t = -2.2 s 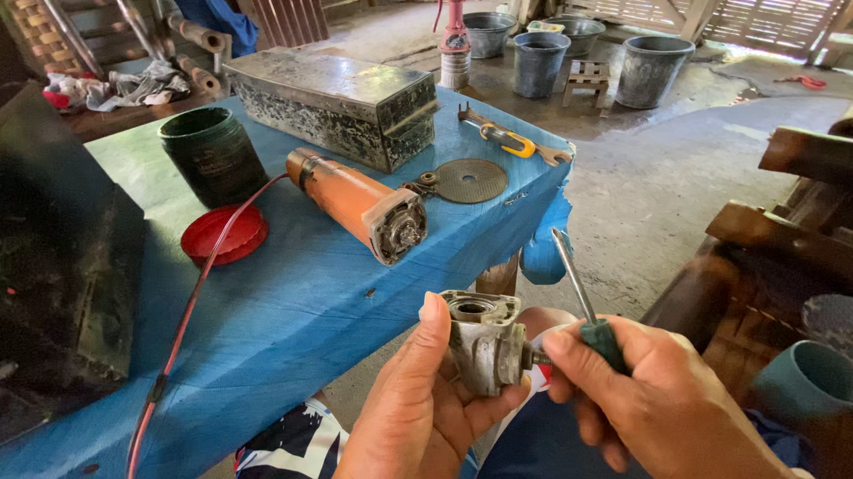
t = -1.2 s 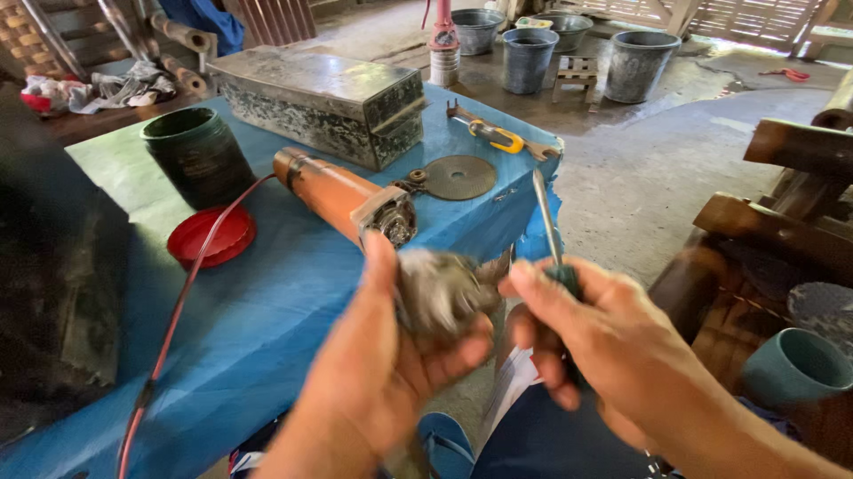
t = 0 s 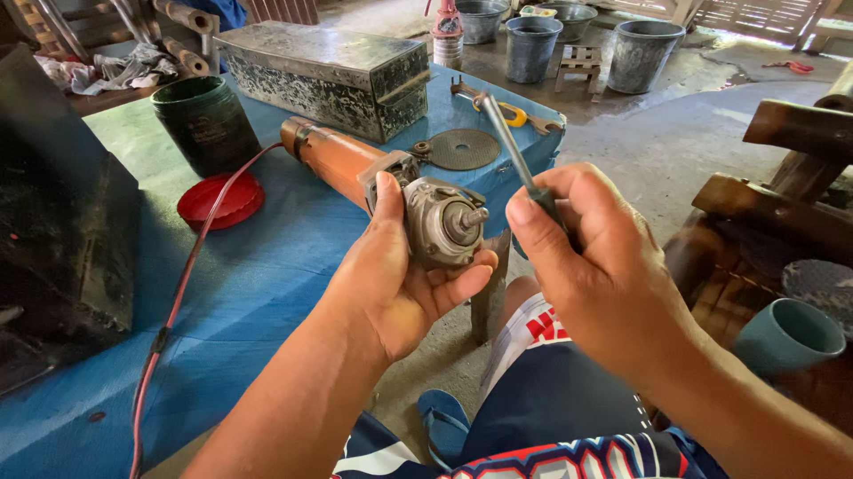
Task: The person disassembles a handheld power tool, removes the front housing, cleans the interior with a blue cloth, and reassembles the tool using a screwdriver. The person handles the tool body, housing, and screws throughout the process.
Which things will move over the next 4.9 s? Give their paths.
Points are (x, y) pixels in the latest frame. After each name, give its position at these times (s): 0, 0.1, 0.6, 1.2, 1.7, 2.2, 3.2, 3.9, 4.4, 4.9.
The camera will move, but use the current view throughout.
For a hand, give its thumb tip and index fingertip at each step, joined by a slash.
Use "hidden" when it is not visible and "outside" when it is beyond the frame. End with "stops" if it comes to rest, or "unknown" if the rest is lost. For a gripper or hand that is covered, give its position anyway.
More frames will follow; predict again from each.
gray metal gear housing: (444, 224) (443, 226) (450, 227) (446, 231) (444, 234) (482, 281) (446, 245) (496, 223) (490, 191) (500, 200)
green-handled screwdriver: (532, 190) (523, 193) (496, 260) (509, 266) (440, 230) (270, 215) (282, 237) (282, 237) hidden hidden
left hand: (382, 179)/(458, 208) (382, 184)/(457, 213) (389, 191)/(461, 215) (386, 195)/(461, 217) (393, 215)/(454, 226) (449, 275)/(478, 274) (372, 236)/(445, 226) (416, 214)/(479, 227) (368, 111)/(281, 132) (347, 110)/(322, 139)
right hand: (514, 202)/(515, 205) (518, 215)/(513, 213) (492, 280)/(495, 262) (494, 287)/(514, 263) (448, 262)/(445, 233) (286, 278)/(270, 252) (507, 236)/(482, 289) (473, 244)/(482, 229) (478, 216)/(484, 211) (488, 222)/(490, 219)

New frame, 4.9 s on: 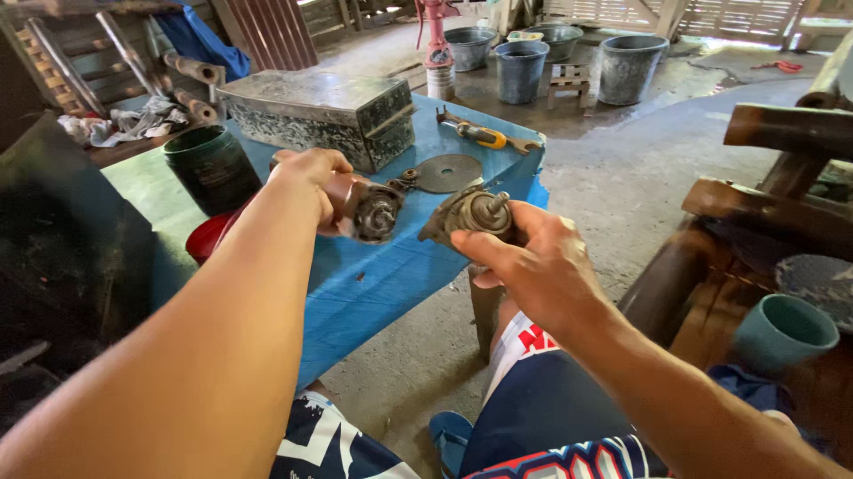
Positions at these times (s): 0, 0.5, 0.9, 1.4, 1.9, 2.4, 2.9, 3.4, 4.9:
gray metal gear housing: (472, 217) (453, 221) (439, 218) (426, 221) (417, 217) (421, 217) (414, 232) (409, 239) (400, 216)
orange angle grinder body with red cord: (344, 196) (334, 197) (330, 197) (328, 196) (326, 191) (335, 187) stops
left hand: (334, 145)/(314, 172) (322, 147)/(334, 165) (304, 154)/(326, 160) (288, 158)/(324, 161) (283, 156)/(322, 155) (289, 155)/(320, 150) (283, 164)/(327, 152) stops
right hand: (461, 238)/(466, 235) (444, 238)/(445, 231) (446, 217)/(436, 239) (434, 221)/(426, 236) (425, 218)/(420, 238) (433, 213)/(428, 241) (439, 204)/(419, 249) (438, 212)/(411, 258) (412, 194)/(412, 240)

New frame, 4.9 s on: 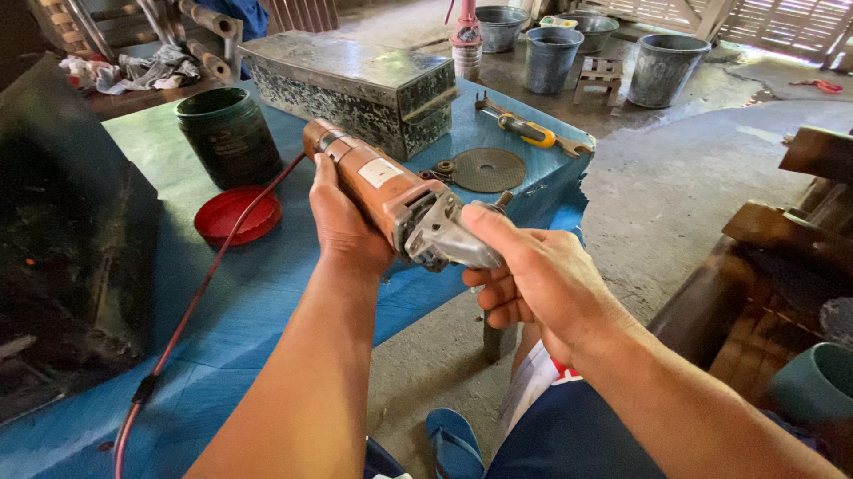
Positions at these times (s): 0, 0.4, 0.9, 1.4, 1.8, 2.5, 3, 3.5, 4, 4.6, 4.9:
gray metal gear housing: (454, 233) (452, 235) (451, 237) (448, 235) (450, 237) (447, 235) (448, 238) (450, 243) (449, 242) (462, 220) (529, 158)
orange angle grinder body with red cord: (368, 180) (369, 182) (369, 184) (367, 183) (367, 181) (372, 182) (371, 183) (373, 186) (372, 185) (369, 164) (358, 114)
left hand: (318, 155)/(369, 146) (318, 154)/(372, 147) (319, 156)/(380, 151) (316, 153)/(379, 149) (315, 153)/(377, 147) (349, 142)/(392, 158) (352, 146)/(391, 160) (354, 147)/(385, 158) (352, 148)/(398, 163) (331, 124)/(354, 121) (323, 64)/(341, 58)
right hand: (476, 212)/(462, 260) (481, 203)/(454, 251) (479, 209)/(449, 253) (475, 203)/(442, 245) (472, 214)/(447, 249) (470, 213)/(445, 249) (470, 216)/(444, 252) (474, 222)/(447, 252) (475, 220)/(448, 251) (495, 196)/(460, 231) (585, 115)/(513, 189)

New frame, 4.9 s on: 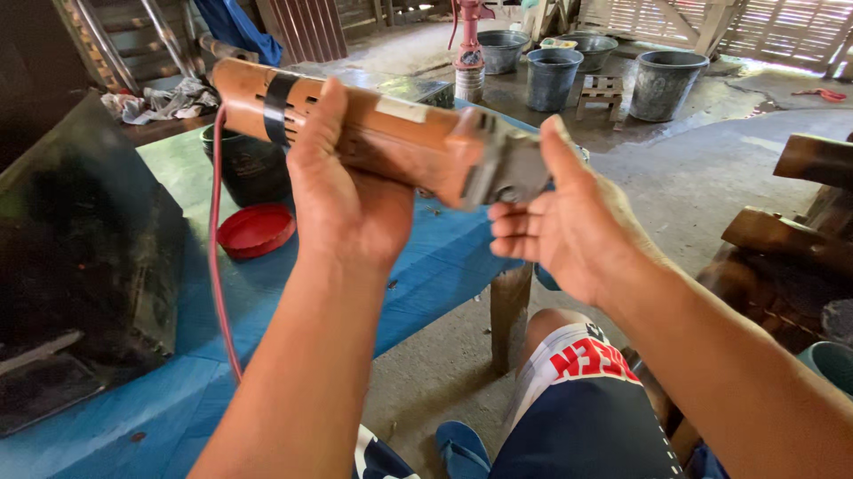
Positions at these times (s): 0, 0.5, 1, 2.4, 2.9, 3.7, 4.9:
gray metal gear housing: (513, 165) (538, 196) (569, 130) (472, 290) (463, 281) (462, 277) (469, 284)
orange angle grinder body with red cord: (360, 129) (408, 196) (498, 247) (521, 397) (509, 381) (510, 381) (517, 392)
left hand: (329, 88)/(345, 82) (422, 180)/(392, 156) (496, 319)/(491, 278) (452, 258)/(463, 273) (445, 254)/(457, 271) (446, 251)/(457, 267) (454, 263)/(458, 278)
right hand: (559, 125)/(500, 193) (550, 157)/(499, 184) (550, 138)/(545, 156) (501, 397)/(494, 347) (492, 417)/(492, 369) (492, 410)/(487, 363) (532, 361)/(491, 374)

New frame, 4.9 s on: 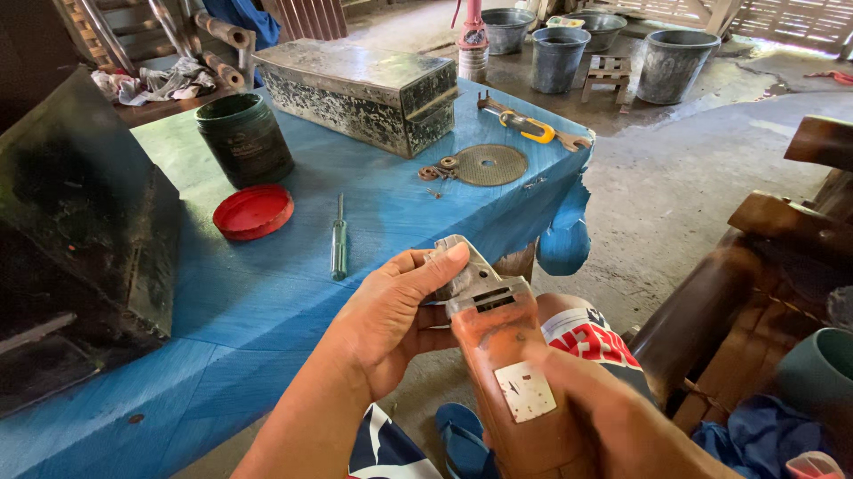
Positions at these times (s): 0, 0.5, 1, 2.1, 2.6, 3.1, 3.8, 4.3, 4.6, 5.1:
gray metal gear housing: (469, 270) (469, 269) (450, 266) (473, 271) (515, 206) (611, 139) (724, 84) (748, 110) (752, 101) (718, 80)
orange angle grinder body with red cord: (517, 379) (514, 375) (499, 375) (526, 395) (556, 359) (597, 297) (602, 256) (628, 259) (629, 256) (606, 261)
left hand: (454, 249)/(459, 264) (455, 246)/(462, 264) (426, 246)/(452, 258) (454, 252)/(466, 257) (464, 231)/(485, 237) (663, 409)/(629, 326) (605, 369)/(511, 258) (656, 402)/(525, 261) (662, 395)/(532, 259) (643, 360)/(603, 247)
right hand: (533, 348)/(491, 361) (512, 377)/(492, 363) (496, 398)/(498, 358) (515, 313)/(497, 313) (580, 220)/(498, 273) (659, 173)/(543, 213) (771, 54)/(602, 95) (803, 135)/(644, 148) (799, 110)/(616, 165) (779, 47)/(623, 95)

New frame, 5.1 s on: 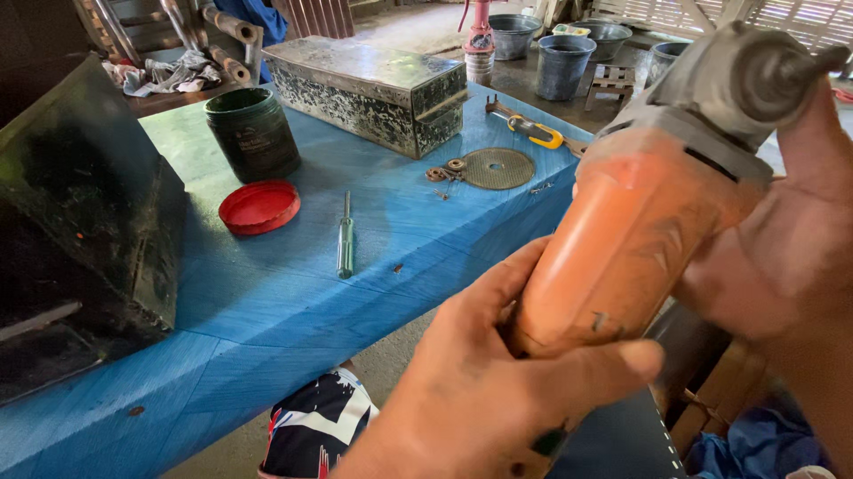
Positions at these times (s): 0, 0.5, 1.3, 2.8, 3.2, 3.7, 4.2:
gray metal gear housing: (740, 82) (624, 109) (635, 126) (537, 69) (453, 148) (467, 208) (464, 222)
orange angle grinder body with red cord: (620, 259) (558, 304) (502, 261) (372, 81) (372, 133) (405, 164) (407, 177)
left hand: (660, 356)/(616, 246) (509, 287)/(567, 325) (441, 203)/(516, 256) (346, 34)/(383, 58) (361, 84)/(390, 110) (418, 134)/(435, 158) (423, 150)/(410, 200)
right hand: (803, 51)/(640, 97) (676, 113)/(585, 153) (619, 151)/(580, 153) (596, 20)/(511, 67) (492, 116)/(467, 170) (495, 204)/(461, 247) (493, 221)/(465, 260)

